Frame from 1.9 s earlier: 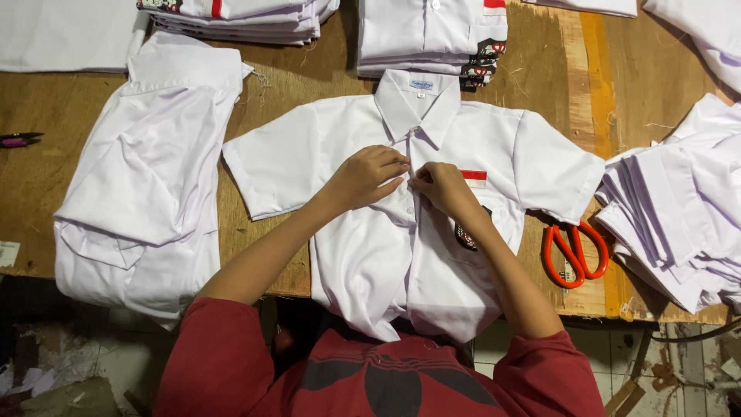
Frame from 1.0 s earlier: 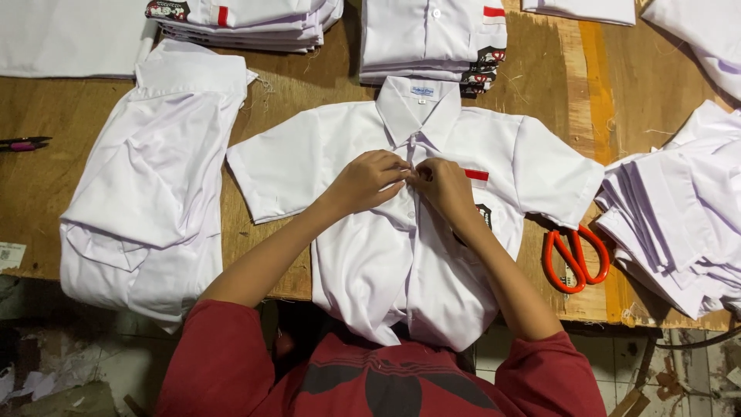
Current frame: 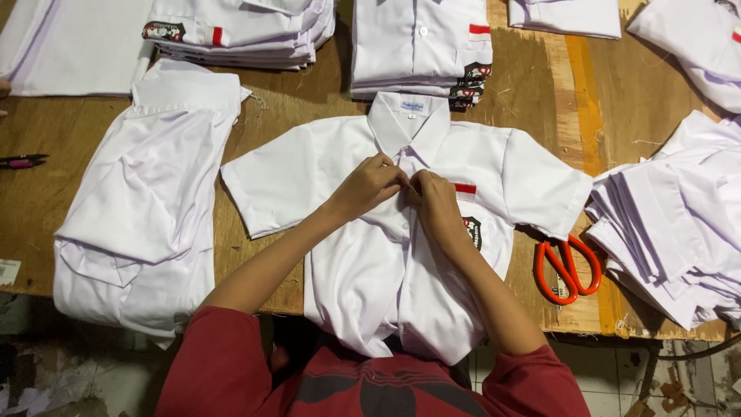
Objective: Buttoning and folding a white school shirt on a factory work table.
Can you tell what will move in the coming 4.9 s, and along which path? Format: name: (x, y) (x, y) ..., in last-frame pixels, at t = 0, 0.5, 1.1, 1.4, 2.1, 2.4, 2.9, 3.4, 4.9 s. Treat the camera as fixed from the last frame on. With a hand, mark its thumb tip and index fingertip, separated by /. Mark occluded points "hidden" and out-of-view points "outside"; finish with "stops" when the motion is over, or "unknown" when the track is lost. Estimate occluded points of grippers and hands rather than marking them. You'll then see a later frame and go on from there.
left hand: (401, 187)/(403, 178) (402, 183)/(405, 175) (401, 186)/(404, 182) (399, 183)/(401, 184) (417, 145)/(406, 141) (413, 132)/(407, 135) (414, 136)/(407, 136) (408, 214)/(394, 210) (405, 242)/(400, 243)
right hand: (409, 193)/(414, 190) (408, 193)/(409, 189) (408, 192)/(415, 190) (409, 189)/(414, 190) (409, 209)/(413, 208) (410, 213)/(409, 214) (399, 246)/(405, 205) (406, 229)/(418, 227) (411, 240)/(415, 249)

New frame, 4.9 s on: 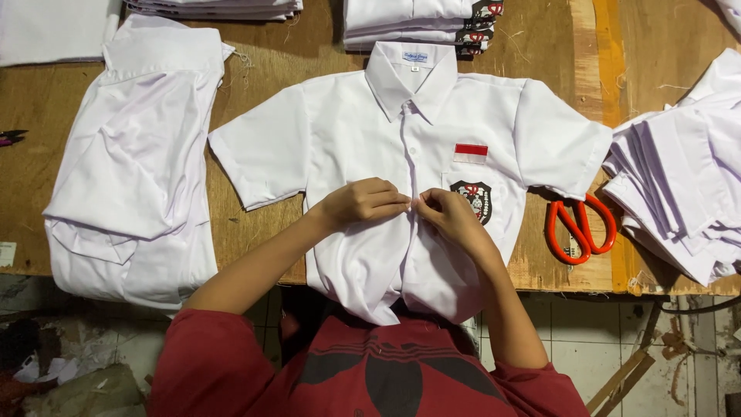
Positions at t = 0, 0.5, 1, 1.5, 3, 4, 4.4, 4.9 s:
white short-sleeved school shirt with badge: (409, 189) (407, 188) (408, 188) (407, 188) (408, 188) (407, 192) (409, 181) (410, 153)
left hand: (407, 207)/(401, 208) (406, 207)/(399, 209) (407, 207)/(401, 207) (407, 201)/(426, 183) (420, 194)/(414, 193) (362, 103)/(336, 83) (360, 79)/(351, 69) (355, 44)/(355, 20)
right hand: (412, 205)/(418, 214) (413, 206)/(412, 206) (412, 209)/(413, 211) (415, 207)/(428, 203) (427, 192)/(426, 194) (462, 99)/(475, 72) (482, 79)/(483, 63) (475, 50)/(494, 12)

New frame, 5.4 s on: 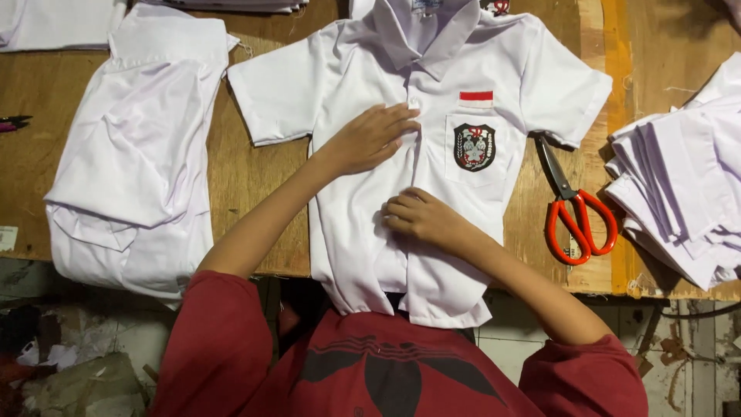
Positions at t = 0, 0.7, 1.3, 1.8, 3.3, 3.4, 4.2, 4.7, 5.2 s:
left hand: (402, 141)/(420, 125) (397, 134)/(412, 122) (394, 134)/(410, 126) (397, 133)/(415, 123) (406, 179)/(410, 177) (408, 182)/(412, 179) (412, 199)/(409, 193) stops
right hand: (389, 234)/(386, 222) (395, 213)/(390, 223) (395, 273)/(428, 300) (398, 296)/(414, 314) (529, 206)/(533, 185) (499, 196)/(504, 186) (417, 202)/(426, 207) (417, 200)/(418, 206) (418, 201)/(416, 199)

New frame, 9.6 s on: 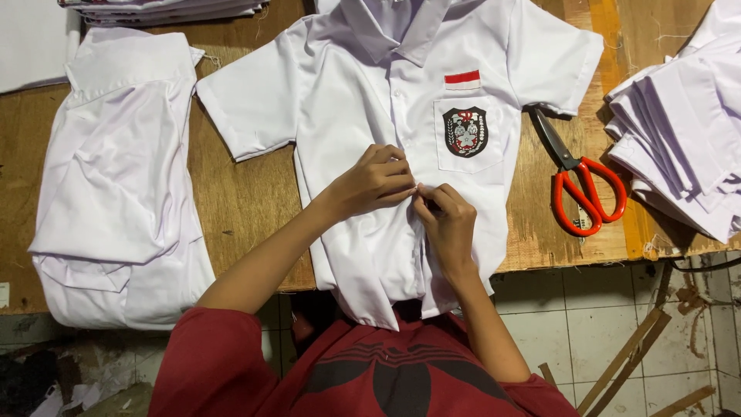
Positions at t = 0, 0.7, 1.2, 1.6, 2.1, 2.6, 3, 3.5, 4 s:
white short-sleeved school shirt with badge: (404, 138) (403, 139) (403, 144) (404, 140) (399, 114) stops
left hand: (417, 190)/(408, 188) (416, 187)/(413, 182) (384, 154)/(390, 145) (367, 126)/(372, 94) (347, 76)/(353, 60) (408, 187)/(407, 180) (417, 201)/(421, 183) (417, 198)/(420, 181) (419, 208)/(419, 193)
right hand: (418, 193)/(417, 196) (421, 192)/(422, 200) (468, 176)/(468, 178) (501, 137)/(507, 142) (494, 65)/(501, 74) (413, 198)/(430, 192) (419, 229)/(427, 203) (431, 299)/(431, 286) (459, 269)/(462, 246)

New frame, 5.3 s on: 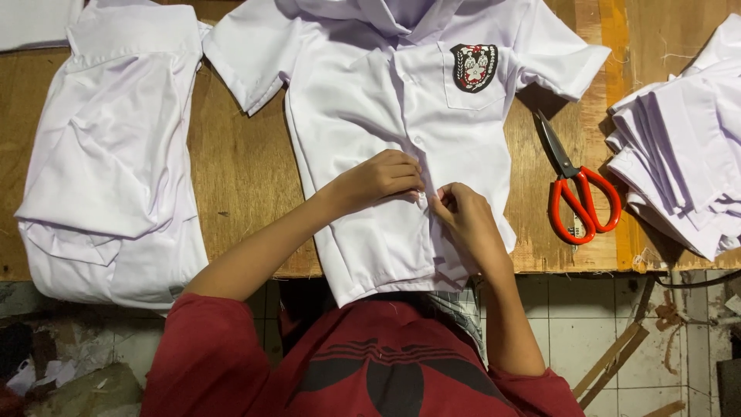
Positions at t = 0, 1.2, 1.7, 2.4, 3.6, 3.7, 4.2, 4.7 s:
left hand: (424, 200)/(419, 188) (420, 192)/(412, 192) (423, 191)/(413, 189) (425, 194)/(420, 187) (424, 194)/(416, 192) (426, 195)/(420, 190) (420, 195)/(420, 190) (413, 262)/(412, 239)
right hand: (428, 199)/(436, 205) (429, 187)/(429, 188) (419, 201)/(427, 193) (425, 197)/(431, 193) (431, 196)/(432, 202) (432, 195)/(433, 204) (426, 196)/(428, 195) (480, 216)/(484, 205)

